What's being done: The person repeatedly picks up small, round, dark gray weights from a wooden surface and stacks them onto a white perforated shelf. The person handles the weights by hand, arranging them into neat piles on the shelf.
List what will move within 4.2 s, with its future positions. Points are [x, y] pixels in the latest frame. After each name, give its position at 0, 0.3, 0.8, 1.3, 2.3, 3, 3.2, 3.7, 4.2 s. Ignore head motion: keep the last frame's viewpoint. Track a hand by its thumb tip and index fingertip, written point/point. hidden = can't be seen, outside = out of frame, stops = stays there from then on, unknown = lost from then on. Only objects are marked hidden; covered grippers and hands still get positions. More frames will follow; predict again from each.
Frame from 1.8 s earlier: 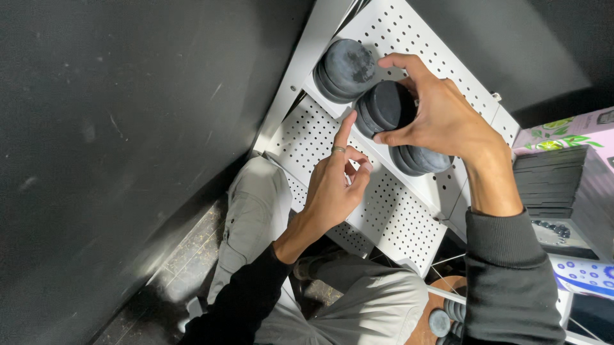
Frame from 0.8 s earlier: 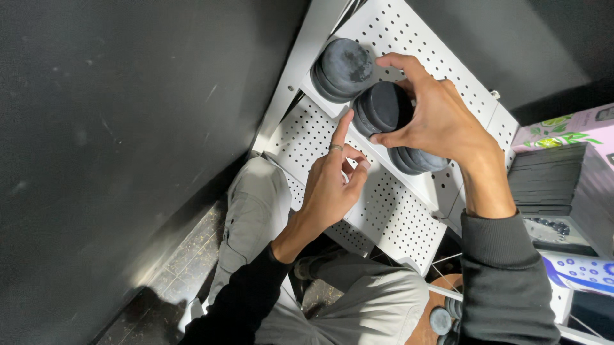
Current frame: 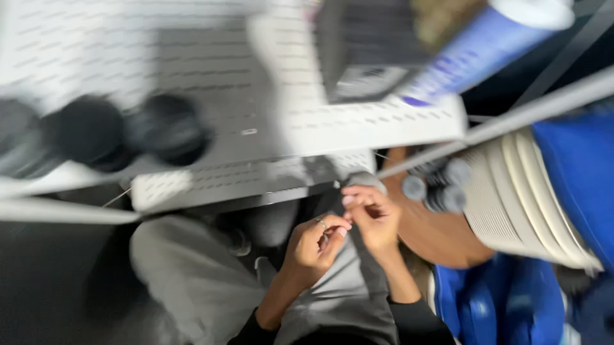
dark gray round weight: [413, 188] [413, 188] [407, 180] [400, 196] [301, 199] [218, 145] [214, 144] [214, 145] [203, 107]
left hand: [341, 231]/[349, 230] [404, 227]/[408, 217] [398, 201]/[386, 176] [394, 200]/[386, 194] [287, 210]/[270, 182] [249, 202]/[206, 158] [250, 201]/[211, 159] [251, 203]/[257, 185] [145, 169]/[155, 155]
right hand: [351, 201]/[348, 207] [400, 222]/[408, 203] [395, 204]/[405, 195] [395, 211]/[398, 208] [298, 226]/[311, 190] [234, 175]/[239, 137] [231, 176]/[234, 138] [230, 175]/[227, 137] [227, 135]/[216, 98]

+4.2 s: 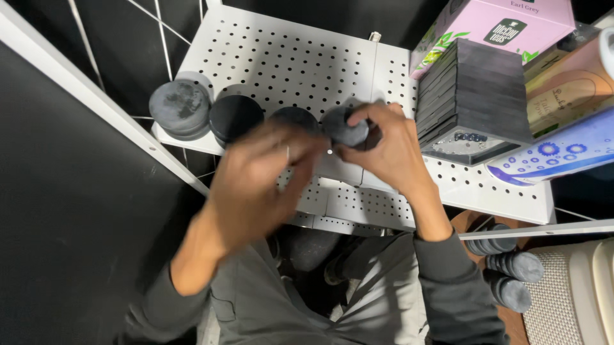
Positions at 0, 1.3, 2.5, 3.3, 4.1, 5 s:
dark gray round weight: [345, 127] [220, 76] [216, 81] stops
dark gray round weight: [516, 295] [516, 295] [516, 295] [516, 295] [518, 297] [550, 299]
left hand: [314, 152]/[326, 146] [226, 68]/[219, 59] [352, 126]/[328, 141] [461, 321]/[480, 297] [489, 316]/[493, 280] [521, 312]/[515, 296]
right hand: [343, 154]/[350, 124] [221, 100]/[230, 77] [345, 137]/[355, 121] [473, 311]/[477, 302] [507, 307]/[520, 306] [509, 298]/[547, 302]

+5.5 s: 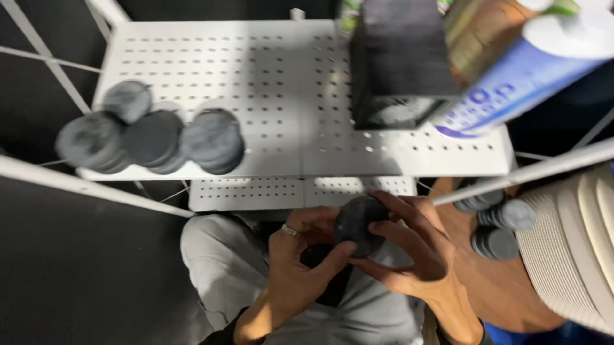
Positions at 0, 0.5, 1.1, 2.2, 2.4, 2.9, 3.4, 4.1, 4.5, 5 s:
dark gray round weight: [361, 226] [147, 103] [155, 91] [176, 100] stops
left hand: [351, 244]/[336, 214] [154, 163]/[112, 100] [112, 87]/[137, 97] [143, 92]/[163, 105] [133, 89]/[158, 101] [137, 80]/[154, 75] [163, 93]/[174, 82] [158, 111]/[167, 87] stops
right hand: [351, 257]/[375, 228] [196, 142]/[169, 92] [189, 113]/[164, 81] [202, 115]/[182, 98] [204, 118]/[184, 100] [201, 116]/[180, 98] [200, 116]/[176, 95] [198, 116]/[174, 92] [196, 117]/[176, 93] [191, 117]/[176, 92]

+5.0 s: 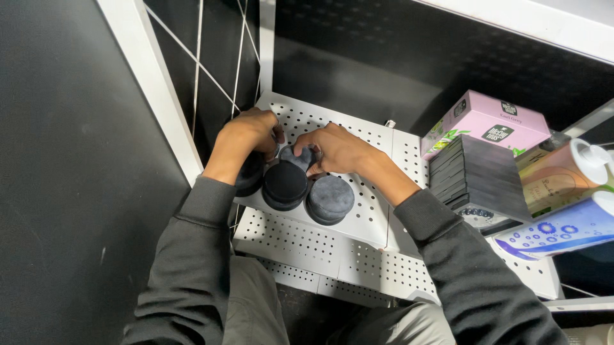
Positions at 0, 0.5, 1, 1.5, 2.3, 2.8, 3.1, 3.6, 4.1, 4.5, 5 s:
black round weight: hidden hidden outside outside outside outside outside [442, 303] [371, 171] [344, 156] [332, 165]
left hand: [271, 159]/[280, 142] [284, 146]/[284, 129] [453, 299]/[471, 298] outside outside outside outside [420, 310]/[412, 310] [357, 183]/[355, 145] [322, 142]/[311, 147] [311, 152]/[322, 150]
right hand: [304, 175]/[297, 153] [319, 152]/[302, 137] [440, 291]/[439, 284] outside outside outside outside [428, 332]/[439, 296] [361, 200]/[376, 167] [350, 182]/[345, 148] [339, 193]/[333, 165]

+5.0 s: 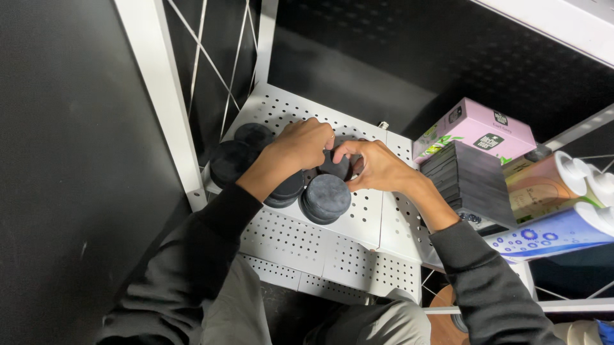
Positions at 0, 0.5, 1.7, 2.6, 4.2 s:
black round weight: [335, 162] [332, 165] [337, 170] [337, 169] [319, 169]
right hand: [341, 191]/[335, 162] [336, 194]/[332, 165] [344, 193]/[337, 164] [342, 198]/[338, 168] [392, 224]/[396, 211]

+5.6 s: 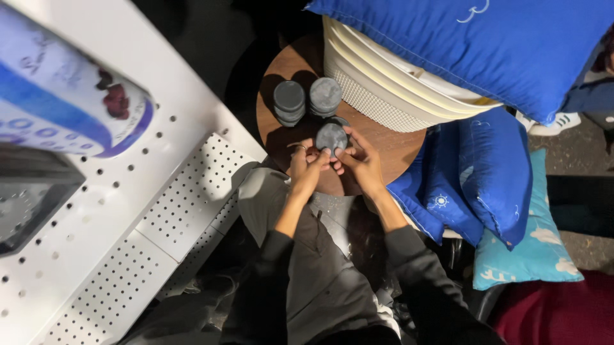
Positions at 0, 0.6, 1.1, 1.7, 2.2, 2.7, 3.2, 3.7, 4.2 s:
mottled gray round weight: [331, 140] outside outside outside outside outside outside outside outside
left hand: [330, 150]/[319, 140] [188, 312]/[189, 297] outside outside outside outside outside outside outside
right hand: [336, 152]/[342, 130] [205, 340]/[157, 290] outside outside outside outside outside outside outside

